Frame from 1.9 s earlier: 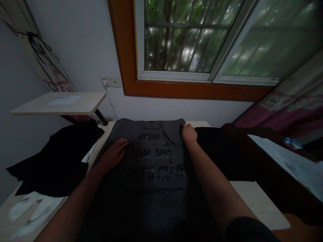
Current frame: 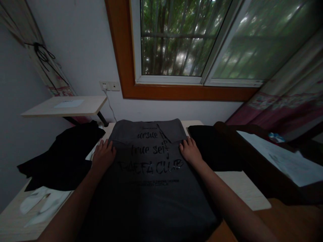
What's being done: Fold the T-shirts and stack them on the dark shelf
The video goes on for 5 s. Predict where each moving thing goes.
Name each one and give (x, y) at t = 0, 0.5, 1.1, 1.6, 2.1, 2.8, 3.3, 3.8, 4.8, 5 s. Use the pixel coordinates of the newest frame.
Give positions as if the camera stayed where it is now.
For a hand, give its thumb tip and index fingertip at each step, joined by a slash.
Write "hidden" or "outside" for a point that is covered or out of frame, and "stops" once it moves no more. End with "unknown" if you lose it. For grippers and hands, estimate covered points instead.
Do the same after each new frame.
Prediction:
dark grey printed T-shirt: (150, 176) (150, 175) (150, 169) stops
left hand: (114, 149)/(114, 142) (114, 144)/(114, 138) (115, 137)/(115, 132) (115, 136)/(114, 131) (109, 148)/(109, 142) (100, 164)/(99, 154) (98, 168)/(97, 157) (136, 144)/(135, 137) (124, 151)/(121, 142) (120, 151)/(117, 143)
right hand: (180, 145)/(183, 142) (180, 140)/(182, 138) (178, 133)/(180, 131) (178, 131)/(179, 130) (182, 138)/(181, 134) (191, 153)/(191, 145) (196, 156)/(191, 148) (155, 138)/(155, 131) (177, 144)/(179, 138) (178, 144)/(180, 138)

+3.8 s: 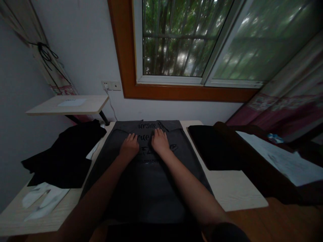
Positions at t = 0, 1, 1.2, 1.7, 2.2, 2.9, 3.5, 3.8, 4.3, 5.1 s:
left hand: (136, 143)/(136, 136) (125, 149)/(122, 141) (121, 149)/(118, 141) (115, 150)/(115, 143) (115, 150)/(115, 143) (113, 150)/(114, 143) (114, 150)/(116, 143) (114, 150)/(116, 143) (114, 150)/(116, 143) (135, 162)/(138, 152)
right hand: (155, 137)/(156, 130) (177, 143)/(179, 137) (178, 143)/(180, 137) (179, 143)/(180, 137) (179, 143)/(179, 137) (180, 142)/(179, 137) (164, 145)/(163, 138) (149, 154)/(147, 143) (145, 199)/(135, 183) (155, 182)/(149, 166)

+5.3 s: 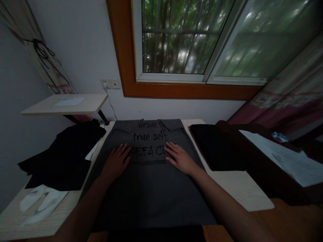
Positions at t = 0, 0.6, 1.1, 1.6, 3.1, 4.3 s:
left hand: (129, 158)/(131, 149) (117, 153)/(116, 145) (115, 149)/(114, 142) (115, 137)/(114, 132) (106, 154)/(105, 148) (98, 173)/(98, 163)
right hand: (167, 159)/(164, 149) (180, 147)/(180, 140) (180, 143)/(182, 136) (179, 136)/(182, 132) (188, 146)/(189, 142) (197, 159)/(193, 150)

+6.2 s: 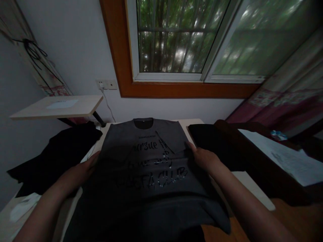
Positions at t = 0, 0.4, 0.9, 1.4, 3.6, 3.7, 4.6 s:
dark grey printed T-shirt: (147, 176) (147, 177) (148, 176) (148, 175) (133, 174) stops
left hand: (95, 166)/(98, 153) (107, 148)/(107, 140) (112, 139)/(112, 133) (113, 136)/(113, 130) (119, 116)/(116, 112) (116, 119)/(114, 115) (113, 142)/(111, 134)
right hand: (198, 154)/(188, 143) (185, 140)/(186, 135) (182, 133)/(181, 129) (181, 130)/(181, 126) (123, 151)/(119, 142) (118, 158)/(114, 148) (146, 151)/(144, 143)

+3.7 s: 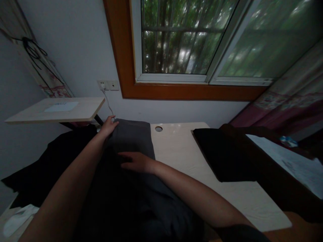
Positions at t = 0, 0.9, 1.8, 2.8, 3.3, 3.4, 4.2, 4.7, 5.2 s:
dark grey printed T-shirt: (134, 183) (136, 183) (169, 184) (165, 183) (163, 185) (163, 186) (162, 184) (163, 184) (164, 181)
left hand: (119, 122)/(116, 118) (115, 147)/(113, 138) (143, 149)/(142, 139) (140, 131)/(137, 124) (137, 127)/(135, 123) (138, 127)/(135, 123) (137, 125)/(137, 120) (140, 131)/(141, 126) (139, 131)/(134, 121)
right hand: (121, 167)/(116, 155) (150, 158)/(148, 149) (184, 154)/(182, 146) (156, 162)/(156, 162) (143, 176)/(137, 167) (143, 179)/(137, 169) (143, 186)/(134, 185) (146, 174)/(138, 173) (169, 142)/(169, 135)

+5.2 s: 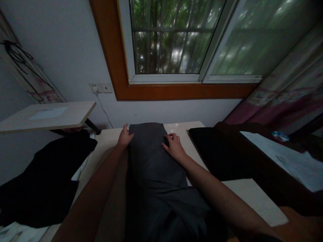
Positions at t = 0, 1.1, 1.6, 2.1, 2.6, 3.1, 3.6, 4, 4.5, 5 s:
dark grey printed T-shirt: (160, 184) (159, 186) (159, 184) (158, 184) (157, 183) (158, 184) (159, 185) (159, 188) (157, 188) (152, 183)
left hand: (133, 134)/(128, 124) (130, 139)/(130, 131) (132, 134)/(133, 128) (139, 139)/(140, 132) (139, 137)/(139, 130) (134, 141)/(136, 135) (131, 150)/(132, 144) (132, 162)/(132, 153) (129, 152)/(128, 145) (128, 137)/(128, 133)
right hand: (164, 143)/(164, 136) (168, 153)/(167, 148) (163, 145)/(159, 138) (149, 138)/(149, 131) (157, 131)/(159, 126) (161, 136)/(161, 130) (166, 147)/(165, 139) (173, 158)/(169, 156) (171, 149)/(167, 150) unknown

